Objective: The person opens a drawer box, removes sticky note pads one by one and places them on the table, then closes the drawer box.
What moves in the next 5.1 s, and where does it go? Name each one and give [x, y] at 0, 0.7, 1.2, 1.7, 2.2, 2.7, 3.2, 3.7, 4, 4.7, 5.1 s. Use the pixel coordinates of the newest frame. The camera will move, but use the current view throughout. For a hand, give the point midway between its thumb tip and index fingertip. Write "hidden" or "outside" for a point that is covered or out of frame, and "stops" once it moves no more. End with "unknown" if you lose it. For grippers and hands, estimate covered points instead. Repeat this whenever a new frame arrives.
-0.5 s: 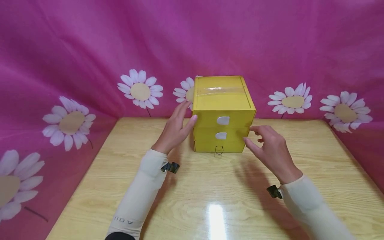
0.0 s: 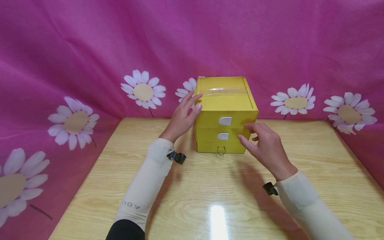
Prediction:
right hand: [242, 133] [234, 128] [230, 125] [228, 123] [229, 121] [229, 120] [229, 120] [229, 121] [230, 121] stops

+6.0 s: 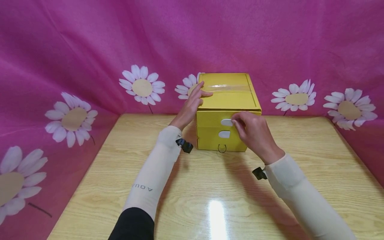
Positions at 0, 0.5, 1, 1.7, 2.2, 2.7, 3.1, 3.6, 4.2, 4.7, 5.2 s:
yellow drawer with white handle: [227, 120] [227, 122] [227, 123] [227, 125] [227, 126] [228, 129] [228, 131] [228, 133] [228, 135] [228, 137] [228, 140]
right hand: [233, 121] [233, 123] [233, 125] [234, 127] [233, 129] [234, 133] [234, 134] [234, 136] [234, 138] [235, 141] [235, 144]

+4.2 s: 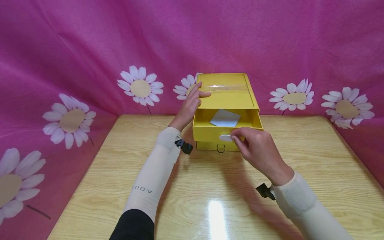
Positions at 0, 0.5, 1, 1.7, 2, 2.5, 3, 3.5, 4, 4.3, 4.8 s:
yellow drawer with white handle: [226, 135] [227, 137] [227, 139] [227, 143] [227, 144] [227, 145] [227, 147] [228, 150] stops
right hand: [232, 138] [233, 140] [233, 143] [233, 146] [233, 148] [234, 149] [234, 151] [235, 154] stops

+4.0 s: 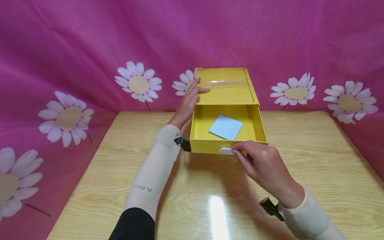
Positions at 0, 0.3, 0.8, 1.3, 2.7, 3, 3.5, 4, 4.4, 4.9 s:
right hand: [234, 152] [234, 152] [236, 151] [240, 144] [236, 131] [232, 132] [229, 130] [227, 131] stops

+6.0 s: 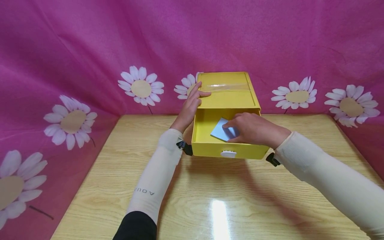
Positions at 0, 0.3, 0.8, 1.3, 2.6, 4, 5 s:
light blue sticky note pad: [227, 131] [227, 131] [227, 131] [227, 131] [227, 127] [229, 125] [238, 124]
right hand: [226, 136] [226, 136] [226, 136] [227, 138] [229, 135] [232, 131] [240, 131]

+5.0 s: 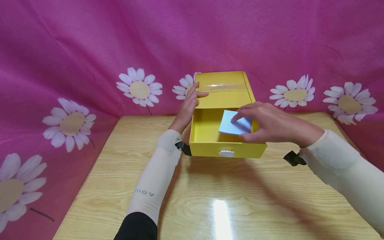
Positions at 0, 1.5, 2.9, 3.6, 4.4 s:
light blue sticky note pad: [235, 123] [250, 122] [271, 120] [281, 120] [285, 127]
right hand: [238, 130] [252, 129] [271, 128] [280, 127] [282, 132]

